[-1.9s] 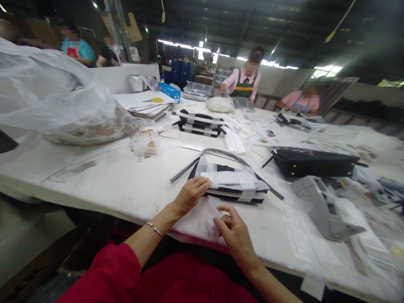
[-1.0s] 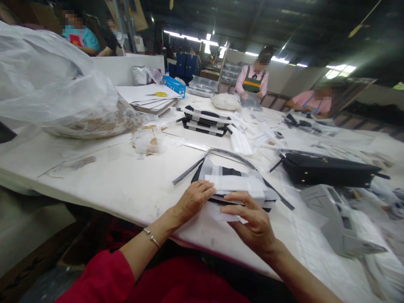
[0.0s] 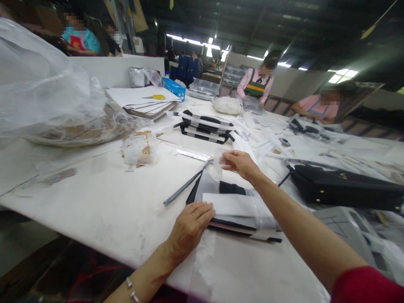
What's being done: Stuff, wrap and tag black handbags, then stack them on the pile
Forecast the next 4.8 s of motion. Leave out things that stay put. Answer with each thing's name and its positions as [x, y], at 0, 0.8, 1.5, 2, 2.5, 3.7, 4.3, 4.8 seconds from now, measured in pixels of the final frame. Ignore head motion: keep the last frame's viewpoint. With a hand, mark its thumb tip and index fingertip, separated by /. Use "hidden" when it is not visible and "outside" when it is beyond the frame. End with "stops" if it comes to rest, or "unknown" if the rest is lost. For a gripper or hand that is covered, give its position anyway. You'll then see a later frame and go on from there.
translucent wrapping strip: [216, 171] [208, 212] [211, 229] [205, 290] [207, 289] [215, 202] [217, 198] [220, 196]
left hand: [209, 218]/[217, 213] [208, 219]/[213, 212] [199, 228]/[212, 217] [209, 223]/[216, 219] [211, 219]/[214, 218] [212, 213]/[211, 220] [217, 212]/[222, 212] [225, 226]/[229, 214]
right hand: [223, 154]/[224, 156] [217, 224]/[210, 223] [219, 223]/[222, 224] [219, 275]/[215, 264] outside [220, 190]/[218, 192] [218, 191]/[219, 191] [239, 184]/[236, 182]

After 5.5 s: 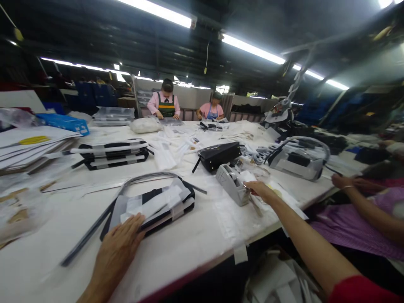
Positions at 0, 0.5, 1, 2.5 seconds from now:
translucent wrapping strip: [131, 207] [133, 207] [132, 209] [125, 213]
piece of clear tape: [244, 184] [251, 189] [240, 196] [125, 205]
right hand: [243, 183]/[244, 188] [253, 187]/[258, 191] [239, 194]/[245, 199] [125, 209]/[129, 203]

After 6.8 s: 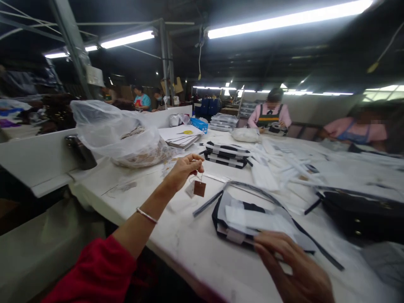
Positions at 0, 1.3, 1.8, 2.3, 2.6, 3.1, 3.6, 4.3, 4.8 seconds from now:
brown hang tag with string: [199, 189] [225, 254] [235, 206] [234, 193] [238, 198] [234, 194] [223, 183] [221, 189] [222, 182]
left hand: [204, 161]/[202, 161] [248, 232]/[251, 249] [218, 187]/[220, 189] [225, 189]/[228, 188] [223, 188]/[223, 191] [220, 188]/[218, 189] [219, 180]/[217, 183] [218, 180]/[219, 181] [218, 182]/[215, 185]
right hand: [259, 255]/[254, 249] [254, 208]/[252, 216] [230, 187]/[232, 190] unknown

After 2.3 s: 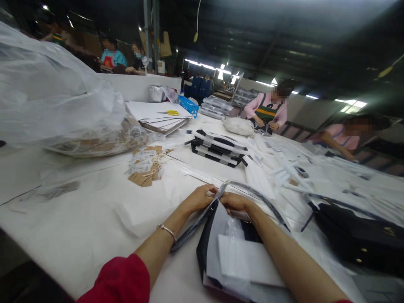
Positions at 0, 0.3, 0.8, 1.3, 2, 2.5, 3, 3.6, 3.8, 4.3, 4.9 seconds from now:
brown hang tag with string: [226, 206] [231, 213] [229, 211] [215, 194] [210, 198] [212, 189] [205, 191] [205, 197] [195, 203] [196, 219] hidden
left hand: [216, 199]/[218, 196] [213, 197]/[212, 200] [209, 198]/[207, 200] [209, 188]/[206, 191] [207, 187]/[209, 189] [207, 189]/[203, 192] [205, 180]/[201, 185] [204, 202]/[206, 197] [199, 203]/[201, 200] [200, 220]/[205, 220] [168, 251]/[173, 240]

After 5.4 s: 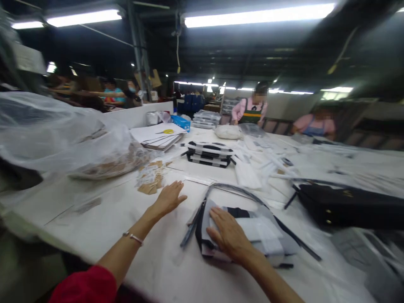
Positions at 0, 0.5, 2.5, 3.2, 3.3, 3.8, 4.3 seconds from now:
black handbag in white wrapping: [243, 236] [226, 227] [234, 247] stops
coiled strap in plastic: hidden hidden outside [219, 205] [218, 205] [221, 206] [219, 200]
left hand: [184, 197]/[184, 185] [237, 222]/[235, 206] [211, 199]/[210, 191] [204, 211]/[206, 208] [203, 214]/[203, 210] [210, 194]/[215, 191] [217, 194]/[215, 193]
right hand: [209, 230]/[208, 213] [266, 225]/[270, 212] outside [230, 199]/[235, 201] [224, 199]/[225, 196] [221, 200]/[223, 198] [220, 195]/[220, 189]

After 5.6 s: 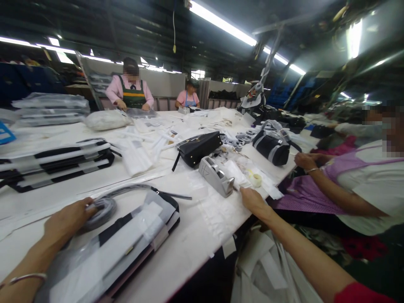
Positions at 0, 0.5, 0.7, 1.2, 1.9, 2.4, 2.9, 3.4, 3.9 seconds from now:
coiled strap in plastic: [99, 211] [96, 214] [93, 216] [83, 224] [83, 224] [83, 224] [94, 221] [90, 216] [75, 221]
piece of clear tape: [237, 189] [239, 185] [203, 184] [103, 228] [104, 241] [75, 213] [88, 219] [76, 209] hidden
left hand: [96, 201]/[93, 205] [93, 207]/[92, 206] [98, 205]/[93, 199] [108, 248]/[119, 229] [105, 251]/[119, 249] [67, 219]/[69, 210] [87, 218]/[92, 211] [82, 212]/[84, 203] unknown
right hand: [246, 196]/[241, 196] [241, 187]/[244, 185] [204, 190]/[208, 187] [100, 261]/[112, 254] [87, 247]/[107, 243] [82, 215]/[93, 210] [101, 216]/[100, 220] [84, 210]/[81, 216] [78, 210]/[67, 215]

